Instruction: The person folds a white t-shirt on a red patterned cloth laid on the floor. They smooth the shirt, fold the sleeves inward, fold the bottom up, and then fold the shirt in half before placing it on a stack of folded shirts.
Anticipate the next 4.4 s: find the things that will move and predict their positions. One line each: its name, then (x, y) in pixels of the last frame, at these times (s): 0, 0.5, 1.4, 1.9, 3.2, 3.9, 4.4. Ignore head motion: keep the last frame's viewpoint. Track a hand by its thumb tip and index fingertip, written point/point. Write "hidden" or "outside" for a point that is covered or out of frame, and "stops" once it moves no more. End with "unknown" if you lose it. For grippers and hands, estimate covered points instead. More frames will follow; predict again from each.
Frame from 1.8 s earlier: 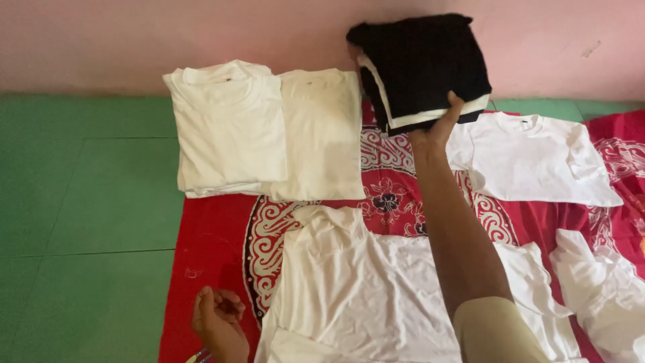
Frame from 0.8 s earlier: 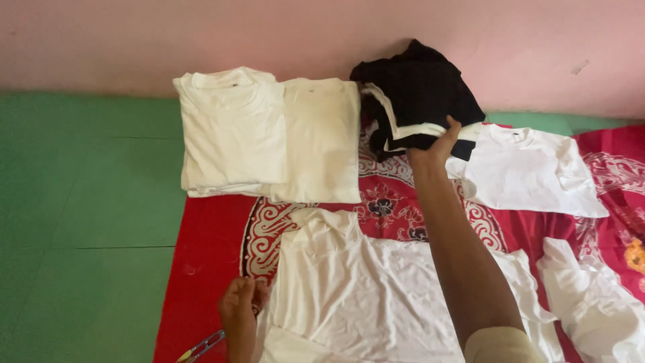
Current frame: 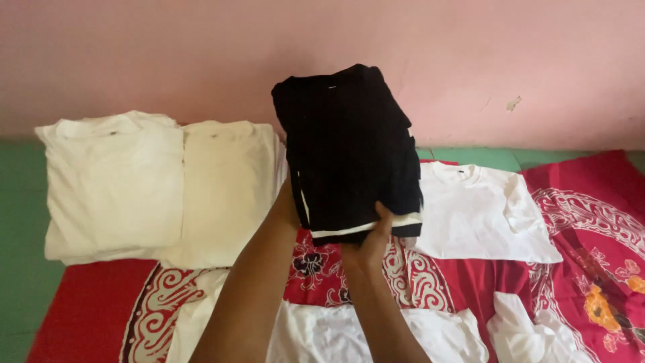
stack of black and white folded shirts: (350, 153) (331, 170) stops
folded cream shirt stack: (228, 192) (228, 192) (237, 185) (225, 176) stops
white t-shirt with black patch: (328, 338) (328, 338) (328, 338) (328, 338) outside outside outside
left hand: (300, 155)/(319, 146) (295, 164)/(290, 170) (202, 228)/(212, 217) (210, 217)/(212, 209) (220, 326)/(191, 298) outside outside
right hand: (375, 190)/(367, 185) (353, 199)/(349, 211) (240, 273)/(239, 252) (207, 146)/(189, 134) outside outside outside

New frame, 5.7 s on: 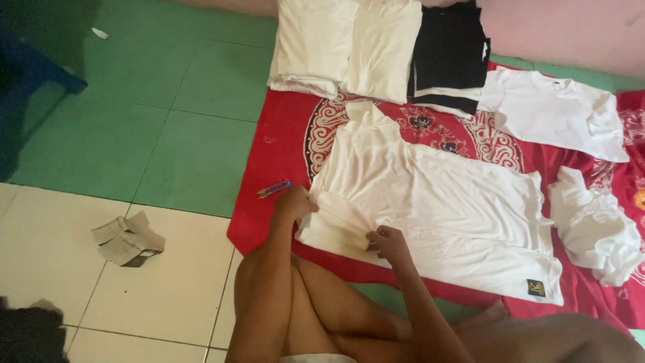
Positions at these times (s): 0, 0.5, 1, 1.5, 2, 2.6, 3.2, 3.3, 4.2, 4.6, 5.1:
white t-shirt with black patch: (428, 214) (430, 210) (420, 212) (414, 216) (414, 216) (417, 214) stops
blue thread snips: (273, 189) (273, 189) (273, 189) (273, 189) (273, 189) (273, 189) (273, 189) (283, 189) (380, 161) (448, 131) (458, 140)
left hand: (320, 212)/(310, 209) (337, 236)/(327, 225) (318, 187)/(309, 189) (330, 167)/(325, 162) (325, 157)/(325, 157) (317, 158)/(317, 154) (310, 169)/(302, 165) (294, 183)/(287, 176) (380, 152)/(375, 146) (432, 125)/(431, 121) (423, 141)/(426, 139)
right hand: (369, 234)/(372, 241) (396, 246)/(404, 240) (503, 222)/(507, 221) (522, 188)/(522, 175) (527, 182)/(525, 171) (550, 175)/(556, 173) (456, 166)/(457, 153) (444, 172)/(441, 158) (396, 163)/(390, 156) (436, 144)/(437, 137) (446, 138)/(445, 134)

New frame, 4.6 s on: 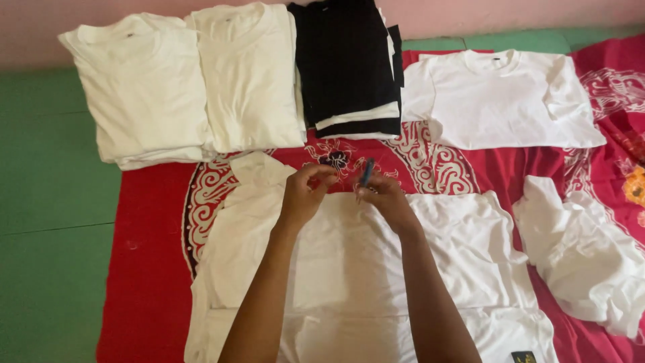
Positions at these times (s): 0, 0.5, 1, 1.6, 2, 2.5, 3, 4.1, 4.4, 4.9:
blue thread snips: (366, 176) (385, 182) (380, 179) (383, 181) (381, 181) (371, 189) (375, 183) (203, 336) (179, 332) (140, 327)
left hand: (338, 179)/(336, 171) (340, 191)/(345, 185) (334, 182)/(337, 185) (338, 186)/(338, 188) (326, 170)/(329, 176) (309, 161)/(314, 166) (307, 167)/(313, 175) (165, 327)/(160, 309) (143, 345)/(131, 317) (199, 354)/(182, 322)
right hand: (356, 195)/(355, 184) (370, 178)/(369, 171) (365, 181)/(375, 175) (368, 179)/(375, 177) (365, 178)/(372, 178) (353, 190)/(362, 187) (359, 184)/(370, 177) outside/(176, 341) outside/(109, 352) outside/(337, 348)

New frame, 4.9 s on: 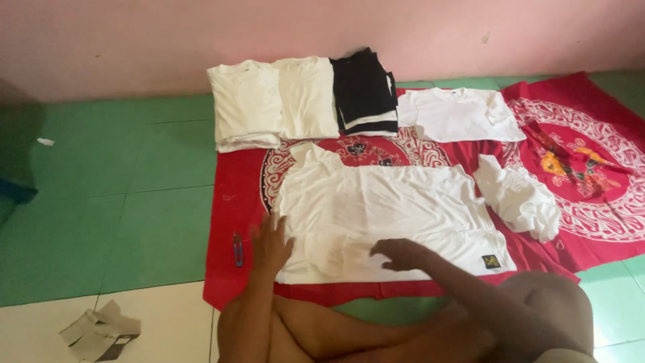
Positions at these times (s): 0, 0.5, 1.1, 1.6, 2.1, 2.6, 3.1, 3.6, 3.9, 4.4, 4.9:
white t-shirt with black patch: (385, 220) (372, 223) (380, 223) (381, 221) (387, 228) (384, 222) (395, 242) (389, 250) (388, 247) (393, 246) (385, 246)
left hand: (291, 242)/(282, 221) (318, 276)/(306, 235) (327, 271)/(309, 233) (319, 243)/(306, 226) (295, 159)/(299, 153) (304, 145)/(304, 144) (293, 229)/(287, 221) (291, 233)/(286, 232) (295, 245)/(283, 230) (297, 245)/(292, 213) (291, 242)/(288, 220)
right hand: (383, 265)/(372, 252) (452, 245)/(450, 229) (465, 227)/(459, 205) (462, 205)/(478, 193) (452, 186)/(452, 154) (454, 184)/(453, 172) (495, 222)/(491, 213) (484, 250)/(478, 248) (482, 252)/(476, 243) (339, 245)/(339, 226) (349, 225)/(348, 219)

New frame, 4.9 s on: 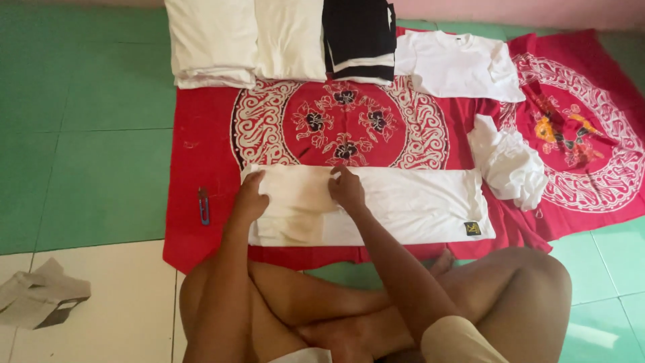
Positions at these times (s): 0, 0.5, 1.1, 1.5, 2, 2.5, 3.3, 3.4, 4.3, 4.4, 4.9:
white t-shirt with black patch: (368, 206) (362, 208) (374, 208) (380, 210) (383, 208) (380, 204) (372, 204) (376, 204) (381, 197) stops
left hand: (266, 197)/(264, 172) (279, 209)/(263, 177) (292, 212)/(284, 186) (242, 193)/(216, 197) (248, 238)/(236, 239) (253, 213)/(237, 221) (280, 211)/(278, 208) (279, 209)/(279, 206) (272, 198)/(272, 195) (273, 196)/(272, 195) (273, 186)/(274, 185)
right hand: (332, 182)/(331, 175) (432, 198)/(430, 174) (463, 189)/(465, 172) (483, 191)/(488, 185) (466, 210)/(485, 218) (466, 208)/(477, 203) (460, 218)/(461, 206) (461, 209)/(460, 203) (463, 201)/(461, 198) (463, 206)/(462, 197) (476, 193)/(477, 190)

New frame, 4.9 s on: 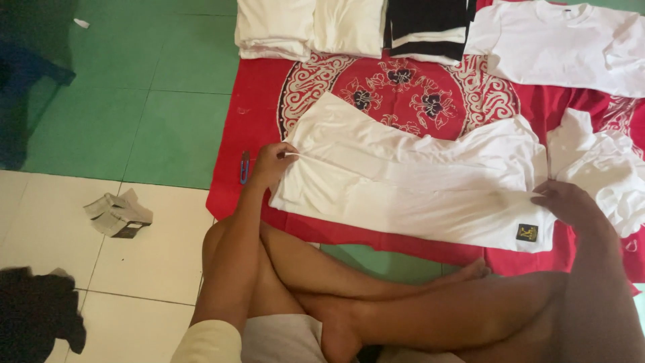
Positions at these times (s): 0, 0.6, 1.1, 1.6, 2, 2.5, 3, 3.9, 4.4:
left hand: (296, 156)/(297, 155) (307, 166)/(302, 153) (317, 194)/(300, 186) (337, 115)/(340, 110) (346, 120)/(357, 110) (331, 128)/(332, 122) (320, 180)/(325, 172) (292, 180)/(295, 175) (277, 152)/(277, 156)
right hand: (532, 199)/(536, 197) (521, 194)/(527, 180) (515, 227)/(523, 216) (507, 154)/(508, 137) (498, 157)/(486, 117) (512, 164)/(510, 144) (504, 148)/(490, 123) (548, 204)/(544, 196) (531, 204)/(544, 200)

